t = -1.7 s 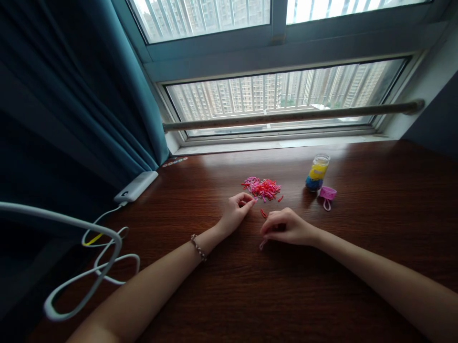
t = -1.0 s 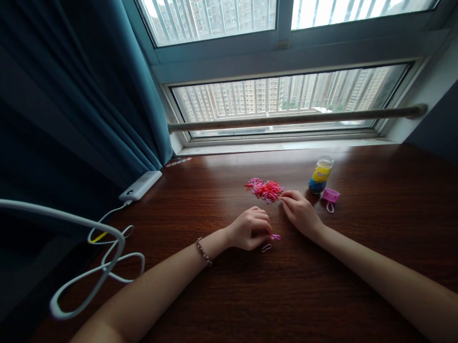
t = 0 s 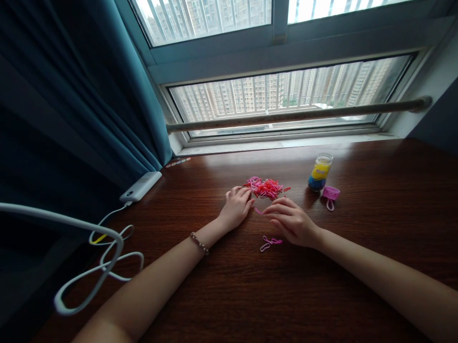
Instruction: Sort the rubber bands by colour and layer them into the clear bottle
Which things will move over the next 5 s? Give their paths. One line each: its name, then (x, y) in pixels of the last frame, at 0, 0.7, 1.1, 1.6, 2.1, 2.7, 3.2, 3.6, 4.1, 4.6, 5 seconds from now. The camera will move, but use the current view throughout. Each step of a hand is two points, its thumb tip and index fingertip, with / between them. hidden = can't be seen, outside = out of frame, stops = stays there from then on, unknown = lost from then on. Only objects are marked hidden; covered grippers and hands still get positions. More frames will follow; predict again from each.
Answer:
pale pink rubber band: hidden hidden hidden (256, 200) (257, 202) (283, 248) (284, 256) stops
pink rubber band: (258, 211) (261, 243) (261, 243) (261, 243) (261, 243) hidden hidden hidden hidden hidden hidden
left hand: (253, 200)/(254, 191) (253, 202)/(253, 202) (255, 204)/(259, 193) (254, 204)/(253, 207) (256, 205)/(260, 207) (278, 247)/(280, 249) (278, 247)/(278, 245) (266, 223)/(268, 221) (256, 203)/(257, 190) (250, 196)/(249, 195) (275, 239)/(276, 234)
right hand: (274, 223)/(263, 219) (271, 227)/(276, 239) (271, 219)/(274, 231) (271, 219)/(274, 231) (273, 211)/(271, 221) (268, 211)/(262, 196) (281, 193)/(277, 192) (279, 204)/(276, 200) (273, 209)/(268, 208) (279, 202)/(277, 203) (284, 192)/(283, 191)

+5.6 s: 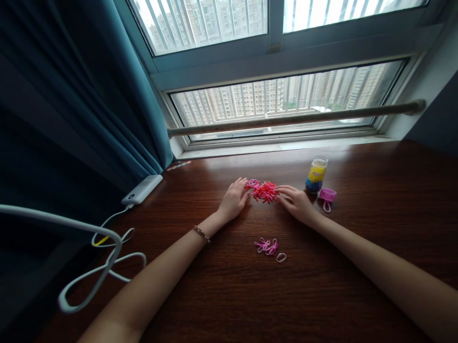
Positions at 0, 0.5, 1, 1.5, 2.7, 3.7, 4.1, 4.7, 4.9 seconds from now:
left hand: (249, 193)/(250, 182) (247, 190)/(250, 190) (250, 194)/(255, 183) (249, 194)/(252, 190) (246, 186)/(245, 184) (247, 203)/(246, 200) (247, 204)/(245, 203) (245, 198)/(243, 199) (244, 199)/(243, 201)
right hand: (276, 198)/(271, 193) (268, 198)/(264, 193) (275, 191)/(272, 194) (275, 192)/(273, 194) (272, 198)/(269, 198) (273, 197)/(270, 197) (276, 190)/(275, 189) (270, 196)/(269, 194) (268, 235)/(265, 235)

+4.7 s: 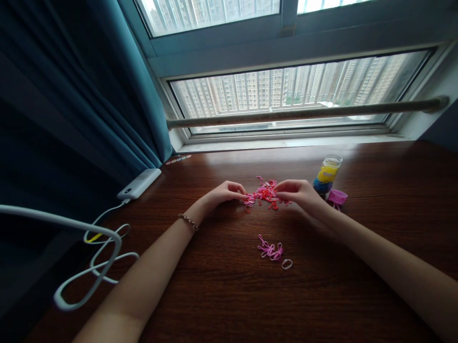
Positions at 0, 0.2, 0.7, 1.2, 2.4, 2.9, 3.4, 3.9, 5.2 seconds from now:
pink rubber band: (248, 198) (248, 198) (258, 230) (252, 234) stops
light pink rubber band: hidden hidden hidden hidden hidden hidden hidden (285, 188) (270, 234)
left hand: (249, 198)/(247, 199) (248, 199)/(246, 200) (251, 227)/(252, 227) (251, 197)/(250, 196) (253, 215)/(254, 215) (254, 206)/(252, 204) (253, 196)/(251, 196) (255, 207)/(257, 205) (251, 218)/(252, 218)
right hand: (277, 197)/(275, 194) (275, 241)/(271, 241) (278, 197)/(277, 197) (279, 193)/(278, 195) (275, 196)/(275, 198) (281, 195)/(281, 195) (283, 193)/(282, 196) (286, 188)/(282, 189) (267, 212)/(258, 198)

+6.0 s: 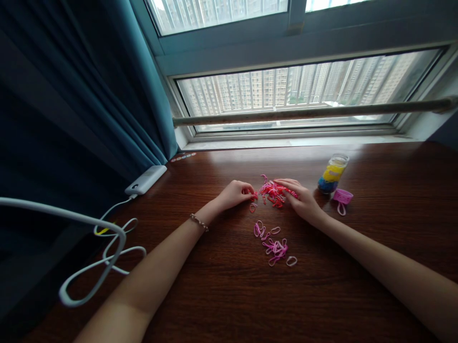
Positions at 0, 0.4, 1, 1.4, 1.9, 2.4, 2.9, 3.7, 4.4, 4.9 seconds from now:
pink rubber band: hidden hidden (266, 218) (274, 224) stops
left hand: (256, 196)/(255, 196) (255, 192)/(255, 192) (265, 216)/(265, 215) (259, 205)/(259, 204) (256, 207)/(255, 207) (253, 206)/(250, 203) (251, 199)/(251, 194) (261, 202)/(261, 203) (258, 195)/(263, 194) (258, 197)/(265, 195)
right hand: (283, 190)/(274, 181) (282, 193)/(274, 186) (279, 197)/(270, 189) (280, 198)/(269, 192) (282, 193)/(272, 190) (284, 191)/(279, 190) (284, 192)/(281, 190) (276, 201)/(270, 202) (280, 202)/(273, 204) (284, 192)/(276, 190)

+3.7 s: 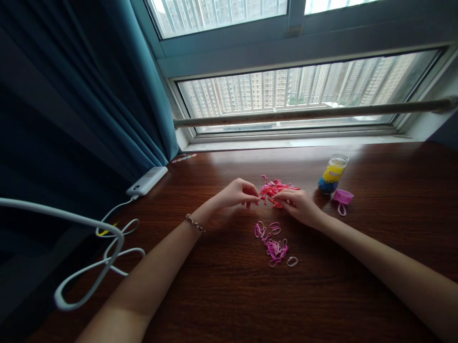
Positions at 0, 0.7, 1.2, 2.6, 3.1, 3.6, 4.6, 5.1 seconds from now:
left hand: (261, 203)/(261, 203) (258, 196)/(263, 195) (258, 197)/(265, 195) (268, 225)/(269, 225) (257, 193)/(263, 190) (255, 194)/(257, 196) (269, 215)/(273, 209) (271, 229)/(274, 229)
right hand: (276, 202)/(270, 202) (281, 202)/(273, 204) (284, 192)/(276, 190) (289, 182)/(286, 183) (274, 207)/(272, 209) (283, 198)/(279, 199) (281, 197)/(280, 198) (286, 191)/(284, 193)

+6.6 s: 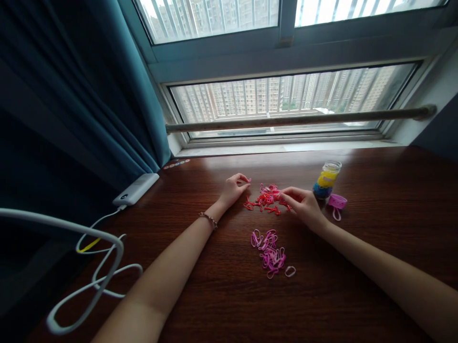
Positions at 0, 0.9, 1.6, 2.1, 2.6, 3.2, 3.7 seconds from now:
left hand: (250, 184)/(249, 181) (268, 203)/(272, 202) (256, 190)/(262, 186) (254, 186)/(252, 185) (258, 187)/(256, 185) (271, 199)/(276, 195) (257, 190)/(258, 190)
right hand: (282, 196)/(279, 199) (278, 195)/(273, 188) (287, 189)/(288, 188) (281, 195)/(280, 196) (290, 189)/(285, 187) (282, 200)/(271, 195) (283, 202)/(272, 200)

